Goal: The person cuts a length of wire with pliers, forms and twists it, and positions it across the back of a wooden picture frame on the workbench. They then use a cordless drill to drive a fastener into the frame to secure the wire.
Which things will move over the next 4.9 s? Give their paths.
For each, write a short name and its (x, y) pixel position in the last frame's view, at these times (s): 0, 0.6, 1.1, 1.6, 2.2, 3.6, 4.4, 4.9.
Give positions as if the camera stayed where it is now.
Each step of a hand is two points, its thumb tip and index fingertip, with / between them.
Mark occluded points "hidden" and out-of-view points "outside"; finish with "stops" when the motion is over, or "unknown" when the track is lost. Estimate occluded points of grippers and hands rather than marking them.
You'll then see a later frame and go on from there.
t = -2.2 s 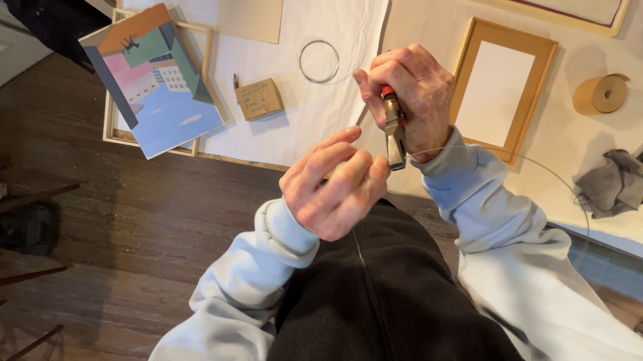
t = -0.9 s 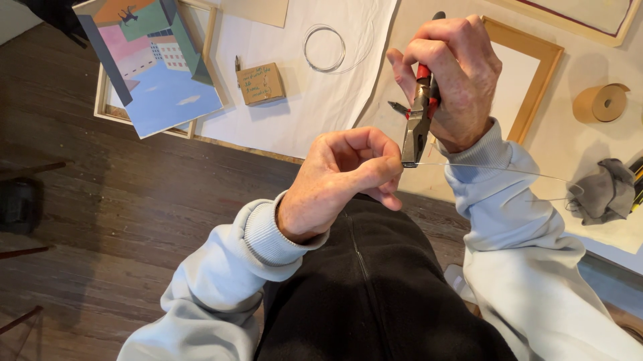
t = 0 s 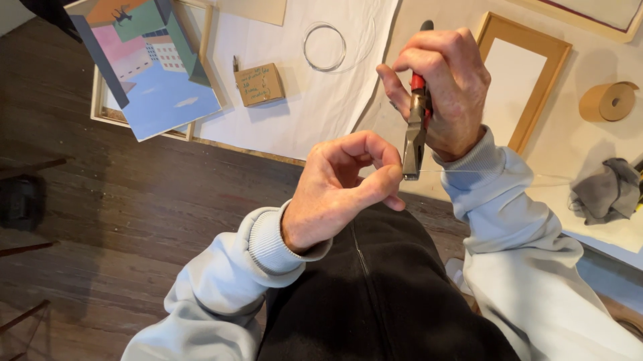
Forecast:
large red and black pliers: (418, 105) (420, 97) (407, 100) (406, 102) (390, 101) (398, 56) stops
length of thin wire: (502, 173) (518, 159) (513, 160) (517, 141) (348, 109) (435, 169) (486, 152) (481, 155)
left hand: (395, 173)/(395, 173) (396, 168)/(395, 165) (394, 170)/(391, 167) (392, 166)/(388, 164) (305, 143)/(305, 142) (417, 174)/(424, 167) (414, 149)/(409, 146) (413, 145)/(407, 148)
right hand: (381, 67)/(402, 64) (390, 48)/(409, 67) (364, 68)/(389, 60) (373, 61)/(393, 78) (380, 110)/(393, 114) (445, 178)/(446, 175) (440, 152)/(440, 152) (437, 154)/(438, 156)

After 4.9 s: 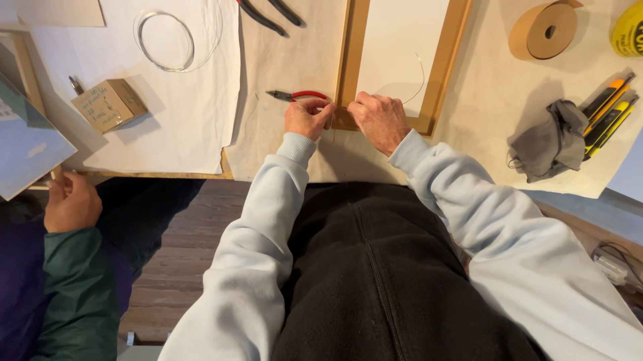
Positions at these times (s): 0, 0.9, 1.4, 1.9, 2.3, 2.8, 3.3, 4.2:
length of thin wire: (410, 98) (408, 97) (360, 118) (385, 118) stops
right hand: (355, 112)/(358, 114) (357, 111)/(358, 115) (394, 125)/(393, 122) (444, 118)/(441, 110) (444, 116)/(445, 111) (442, 116)/(446, 113) (443, 116)/(447, 111) (444, 113)/(457, 105)

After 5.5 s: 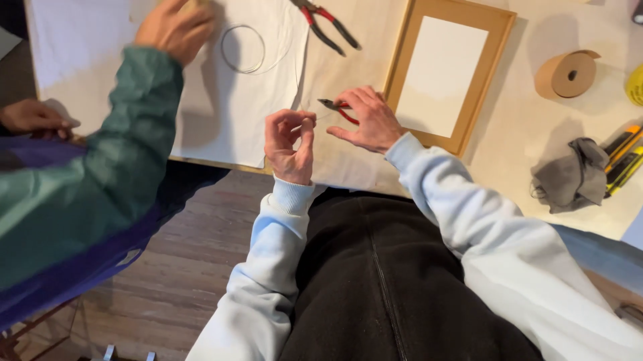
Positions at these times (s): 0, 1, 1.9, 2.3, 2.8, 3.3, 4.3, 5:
small red-handled pliers: (340, 108) (478, 171) (522, 166) (511, 179) (502, 186) (498, 185) (504, 185) (492, 168)
length of thin wire: (299, 95) (556, 132) (601, 121) (605, 138) (625, 177) outside outside outside
left hand: (311, 122)/(300, 113) (506, 176)/(536, 152) (558, 193)/(571, 164) (582, 207)/(575, 204) (571, 225)/(561, 216) (568, 217)/(557, 215) (582, 217)/(551, 225) (565, 197)/(544, 203)
right hand: (330, 130)/(338, 105) (501, 187)/(513, 161) (630, 199)/(563, 142) (639, 159)/(636, 134) (634, 191)/(637, 181) outside outside outside

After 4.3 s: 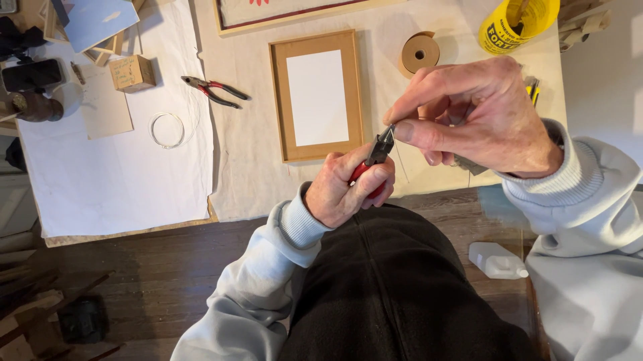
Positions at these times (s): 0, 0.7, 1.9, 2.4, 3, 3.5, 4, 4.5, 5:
small red-handled pliers: (375, 158) (362, 149) (361, 179) (362, 172) (361, 165) (367, 170) (361, 166) (364, 165) (361, 155)
length of thin wire: (462, 160) (441, 154) (427, 162) (382, 145) (431, 148) (393, 150) (454, 169) (388, 136) (438, 152)
left hand: (387, 165)/(386, 179) (376, 154)/(374, 164) (377, 184)/(367, 195) (373, 180)/(368, 177) (373, 174)/(369, 178) (377, 180)/(373, 186) (373, 177)/(369, 181) (374, 175)/(369, 183) (374, 166)/(369, 167)
right hand: (405, 128)/(395, 120) (391, 124)/(379, 117) (403, 105)/(389, 89) (395, 152)/(388, 132) (400, 172)/(397, 149) (408, 171)/(402, 145) (395, 134)/(388, 147) (399, 154)/(398, 128) (400, 136)/(392, 146)

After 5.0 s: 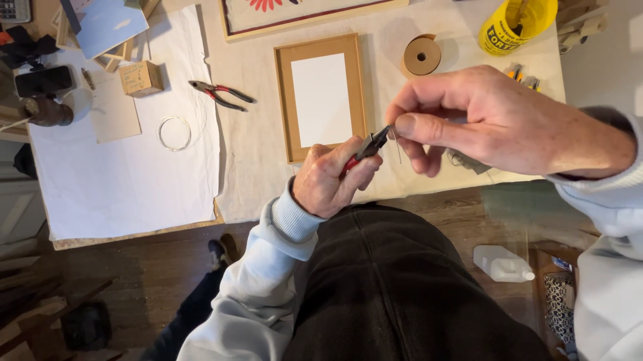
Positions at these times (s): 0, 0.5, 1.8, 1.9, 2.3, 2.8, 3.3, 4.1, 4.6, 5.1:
small red-handled pliers: (366, 151) (375, 154) (379, 162) (380, 161) (384, 164) (385, 161) (381, 158) (381, 162) (377, 163) (374, 159)
length of thin wire: (442, 147) (404, 133) (411, 138) (413, 139) (422, 139) (487, 166) (413, 131) (456, 140) (408, 138) (406, 131)
left hand: (378, 162)/(373, 163) (386, 166)/(383, 169) (391, 173)/(385, 175) (391, 173)/(384, 176) (395, 174)/(388, 179) (396, 173)/(391, 177) (392, 170)/(385, 177) (391, 173)/(384, 176) (388, 174)/(381, 178) (383, 170)/(380, 176)
right hand: (404, 130)/(396, 141) (409, 148)/(411, 117) (428, 147)/(426, 125) (424, 144)/(417, 143) (427, 158)/(430, 130) (432, 129)/(427, 135) (426, 137)/(430, 113) (421, 165)/(417, 144) (416, 149)/(424, 125) (421, 141)/(428, 113)

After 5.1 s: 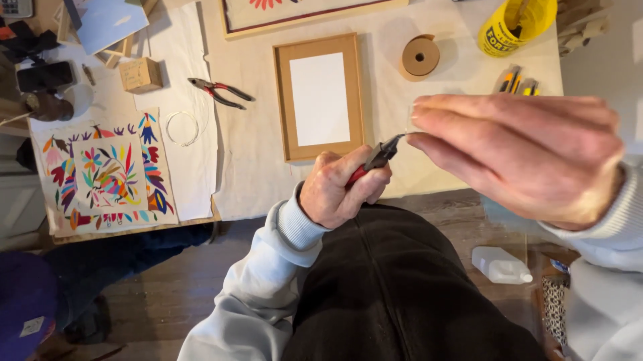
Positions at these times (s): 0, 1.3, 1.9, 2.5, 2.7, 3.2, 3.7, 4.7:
small red-handled pliers: (374, 161) (386, 151) (399, 160) (389, 135) (386, 133) (389, 139) (389, 146) (388, 146)
length of thin wire: (405, 134) (420, 97) (374, 139) (351, 88) (339, 74) (337, 77) (341, 82) (342, 72)
left hand: (382, 173)/(380, 179) (341, 135)/(366, 130) (363, 148)/(369, 138) (366, 128)/(364, 121) (366, 130)/(364, 118) (368, 138)/(367, 115) (373, 145)/(372, 123) (357, 134)/(362, 125)
right hand: (419, 144)/(427, 116) (376, 159)/(370, 159) (401, 176)/(396, 169) (386, 143)/(387, 123) (384, 142)/(390, 128) (385, 148)/(393, 140) (384, 155)/(397, 148) (385, 157)/(391, 148)

